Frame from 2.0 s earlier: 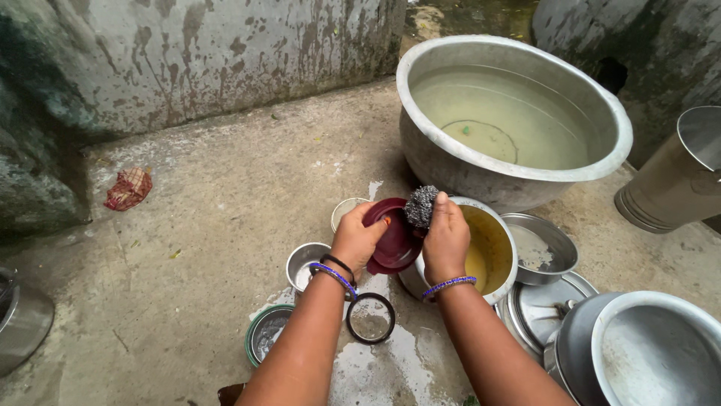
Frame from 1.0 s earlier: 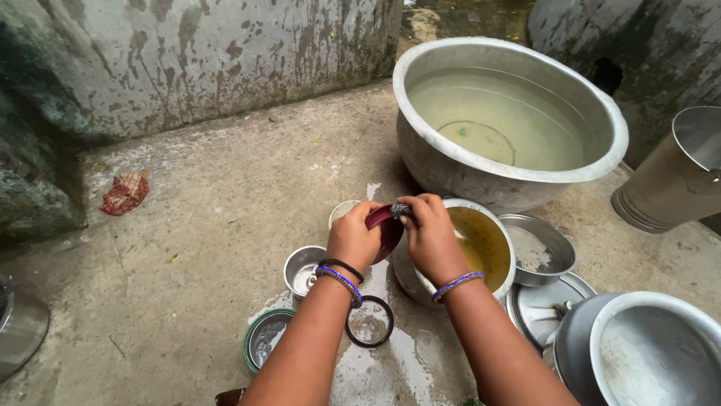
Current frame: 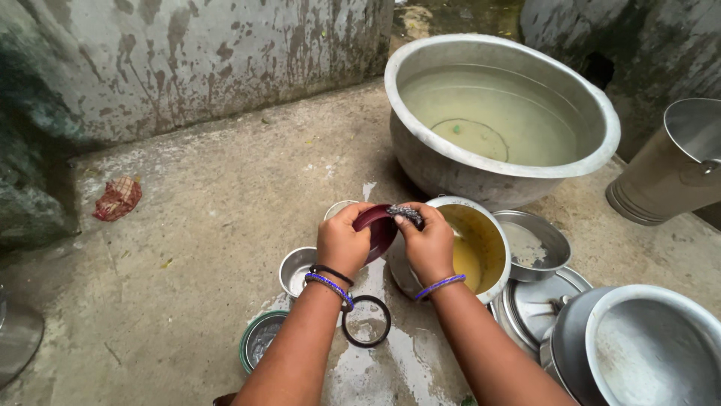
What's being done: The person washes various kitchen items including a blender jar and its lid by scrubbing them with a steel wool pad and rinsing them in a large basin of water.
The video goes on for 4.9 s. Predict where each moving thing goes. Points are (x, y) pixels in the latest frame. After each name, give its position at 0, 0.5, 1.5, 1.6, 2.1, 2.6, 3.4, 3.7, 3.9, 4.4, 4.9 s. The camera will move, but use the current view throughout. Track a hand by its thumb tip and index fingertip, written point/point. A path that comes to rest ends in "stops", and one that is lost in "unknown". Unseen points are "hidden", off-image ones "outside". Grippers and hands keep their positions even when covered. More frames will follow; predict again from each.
maroon plastic jar lid: (376, 231) (376, 223) (383, 230) (381, 236) (378, 219) (379, 245) (387, 234) (359, 220) (364, 226) (375, 226) (373, 225)
steel wool pad: (407, 214) (405, 229) (413, 210) (386, 216) (410, 224) (380, 222) (420, 214) (398, 242) (408, 204) (368, 229) (361, 245)
left hand: (366, 221)/(374, 204) (366, 218)/(369, 200) (371, 223)/(370, 210) (371, 223)/(371, 210) (365, 210)/(358, 203) (375, 230)/(375, 213) (380, 227)/(376, 211) (346, 212)/(338, 200) (347, 205)/(346, 205) (351, 208)/(362, 213) (344, 206)/(357, 211)
right hand: (398, 217)/(403, 207) (401, 223)/(404, 223) (403, 214)/(406, 204) (389, 219)/(385, 207) (407, 224)/(410, 220) (385, 229)/(377, 215) (413, 213)/(418, 210) (396, 230)/(398, 238) (409, 212)/(413, 199) (375, 248)/(355, 230) (365, 256)/(356, 238)

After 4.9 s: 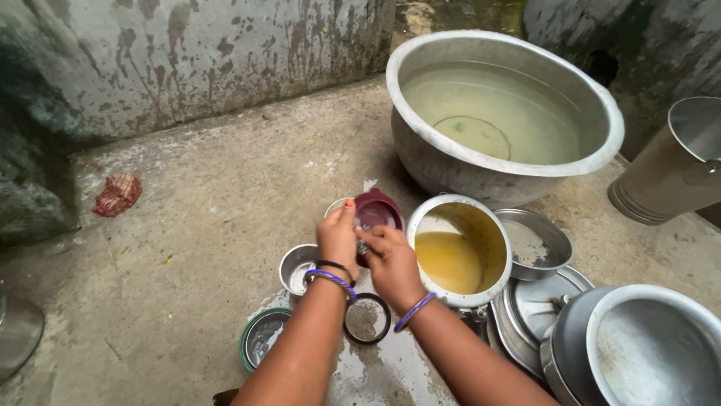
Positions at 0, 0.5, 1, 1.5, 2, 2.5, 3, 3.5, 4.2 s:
maroon plastic jar lid: (375, 221) (378, 229) (386, 228) (370, 232) (409, 233) (399, 224) (409, 220) (401, 218) (417, 236)
steel wool pad: (363, 241) (384, 237) (390, 221) (361, 245) hidden hidden hidden hidden hidden
left hand: (345, 202)/(359, 207) (359, 211)/(359, 209) (369, 212)/(369, 209) (342, 202)/(347, 199) (384, 194)/(403, 201) (357, 190)/(396, 201) (369, 201)/(415, 199) (390, 201)/(421, 196) (396, 209)/(429, 207)
right hand: (367, 252)/(358, 234) (384, 250)/(390, 248) (398, 227)/(393, 214) (359, 284)/(364, 244) (450, 177)/(427, 198) (367, 250)/(377, 249) (392, 240)/(399, 204) (410, 222)/(415, 193) (445, 197)/(430, 190)

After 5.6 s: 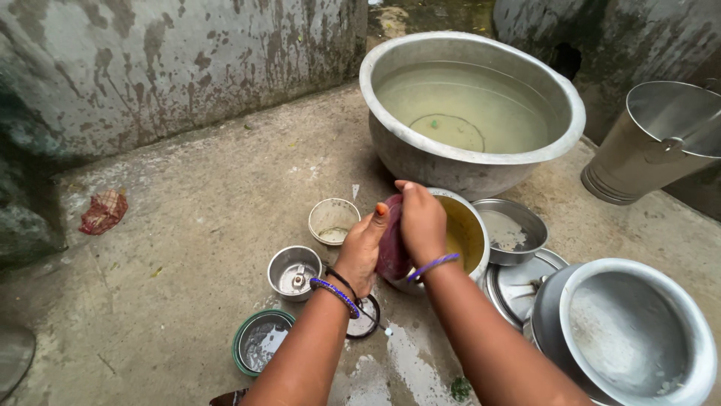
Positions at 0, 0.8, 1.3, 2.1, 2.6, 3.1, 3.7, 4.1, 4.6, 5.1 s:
maroon plastic jar lid: (392, 237) (386, 227) (392, 228) (390, 219) (382, 228) (397, 208) (350, 224) (330, 230) (303, 239) (274, 252)
steel wool pad: hidden hidden hidden (404, 231) (402, 239) (401, 247) hidden hidden hidden hidden
black rubber gasket ring: (358, 315) (358, 315) (358, 315) (358, 315) (358, 315) (358, 315) (358, 315) (358, 315) (353, 307) (344, 288)
left hand: (375, 207)/(404, 207) (367, 202)/(394, 205) (369, 204)/(392, 196) (384, 213)/(390, 212) (405, 241)/(401, 228) (402, 223)/(402, 210) (343, 209)/(370, 211) (305, 213)/(324, 218) (305, 257)/(307, 248) (327, 245)/(318, 239)
right hand: (410, 182)/(398, 181) (409, 186)/(400, 201) (414, 190)/(401, 185) (402, 210)/(390, 209) (389, 194)/(380, 186) (401, 213)/(388, 211) (357, 216)/(359, 195) (387, 253)/(391, 269) (359, 350)/(367, 336) (352, 298)/(358, 291)

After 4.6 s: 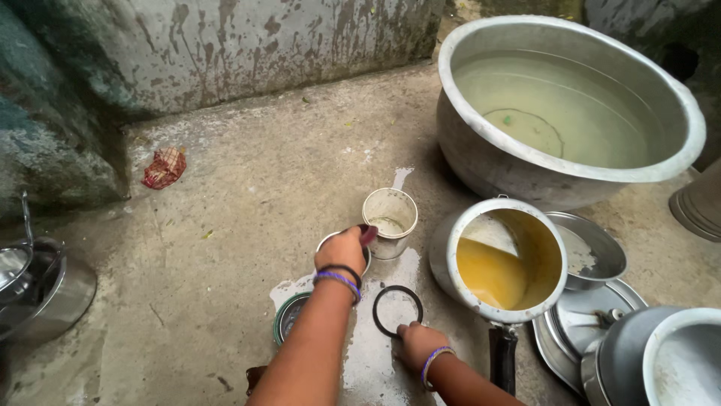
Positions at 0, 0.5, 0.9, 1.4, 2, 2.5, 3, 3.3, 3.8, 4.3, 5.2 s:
maroon plastic jar lid: (365, 236) (337, 249) (346, 258) stops
steel wool pad: hidden hidden (432, 250) (430, 258) (427, 268) (421, 257) (448, 244) (437, 244) (405, 277) (443, 249) (421, 269)
black rubber gasket ring: (398, 311) (393, 290) (421, 273) (406, 251) (418, 245) (415, 248) (418, 234) (423, 229) (394, 244) (448, 239) (430, 237)
left hand: (356, 249)/(359, 240) (384, 243)/(373, 234) (430, 215)/(422, 230) (369, 188)/(377, 211) (402, 167)/(403, 204) (427, 189)/(412, 220) (422, 209)/(419, 218) (424, 194)/(428, 205) (390, 193)/(389, 194) (457, 222)/(451, 222) (425, 195)/(431, 202)
right hand: (396, 355)/(405, 341) (397, 301)/(402, 293) (429, 216)/(420, 233) (424, 237)/(417, 254) (438, 229)/(427, 248) (430, 221)/(422, 236) (466, 224)/(462, 230) (420, 243)/(433, 230) (389, 284)/(396, 257) (413, 244)/(420, 228) (401, 268)/(408, 250)

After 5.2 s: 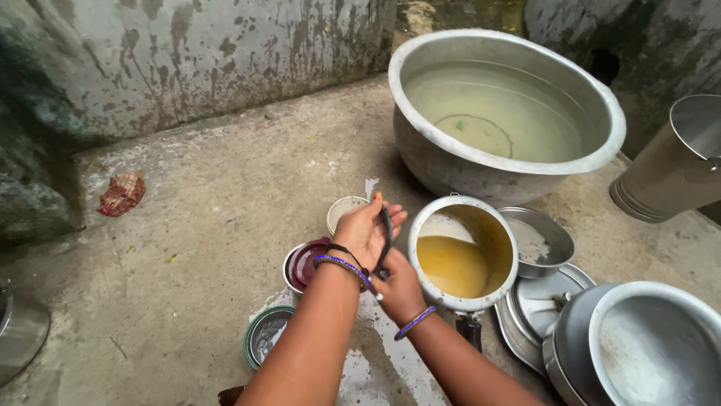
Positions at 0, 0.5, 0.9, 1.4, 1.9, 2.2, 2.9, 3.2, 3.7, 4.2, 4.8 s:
steel wool pad: (382, 272) (406, 237) (395, 241) (389, 251) (384, 262) (386, 263) (325, 296) (296, 334) hidden hidden hidden
black rubber gasket ring: (383, 239) (388, 217) (379, 236) (355, 243) (402, 231) (383, 232) (298, 246) (289, 256) (302, 258) (314, 243) (319, 226)
white plastic tub: (347, 218) (347, 218) (347, 218) (347, 218) (347, 218) (347, 218) (347, 218) (347, 218) (347, 218) (347, 218) (356, 231)
left hand: (380, 201)/(387, 207) (389, 209)/(389, 210) (384, 192)/(381, 202) (354, 196)/(356, 196) (392, 203)/(394, 214) (374, 206)/(379, 215) (300, 203)/(291, 219) (299, 226)/(289, 241) (309, 235)/(304, 246) (307, 209)/(307, 228) (319, 200)/(324, 211)
right hand: (363, 272)/(369, 255) (393, 239)/(390, 227) (384, 241)/(385, 228) (342, 293)/(348, 267) (371, 258)/(382, 244) (373, 269)/(383, 252) (317, 291)/(323, 296) (297, 339)/(307, 313) (296, 339)/(295, 341) (385, 209)/(381, 218) (374, 235)/(376, 237)

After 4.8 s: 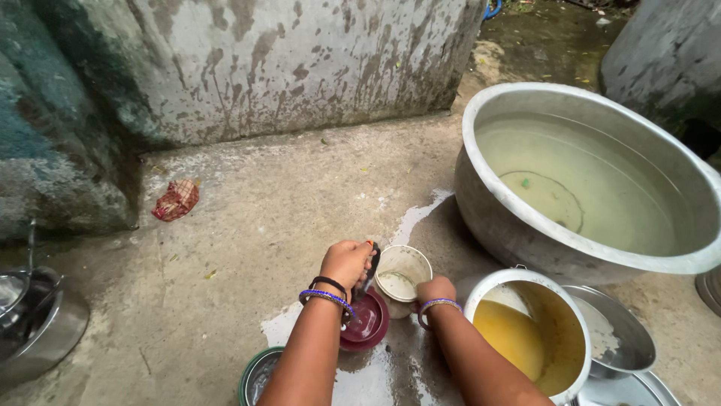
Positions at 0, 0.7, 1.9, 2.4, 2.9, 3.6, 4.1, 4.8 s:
maroon plastic jar lid: (360, 319) (360, 319) (360, 319) (360, 319) (360, 319) (360, 319) (357, 317) (388, 289)
black rubber gasket ring: (365, 271) (396, 259) (411, 266) (401, 240) (364, 251) (340, 280) (351, 299) hidden
white plastic tub: (402, 280) (420, 183) (440, 169) (541, 156) (567, 210) (496, 157) (410, 269) (418, 223)
left hand: (369, 242)/(373, 255) (389, 239)/(392, 242) (421, 225)/(410, 234) (410, 240)/(414, 233) (397, 255)/(395, 248) (400, 321)/(369, 289) (376, 347)/(376, 327) (378, 270)/(383, 270)
right hand: (418, 283)/(420, 285) (428, 184)/(421, 160) (439, 209)/(423, 182) (557, 160)/(564, 133) (551, 203)/(545, 200) (549, 144)/(540, 127) (422, 255)/(415, 238) (423, 220)/(416, 199)

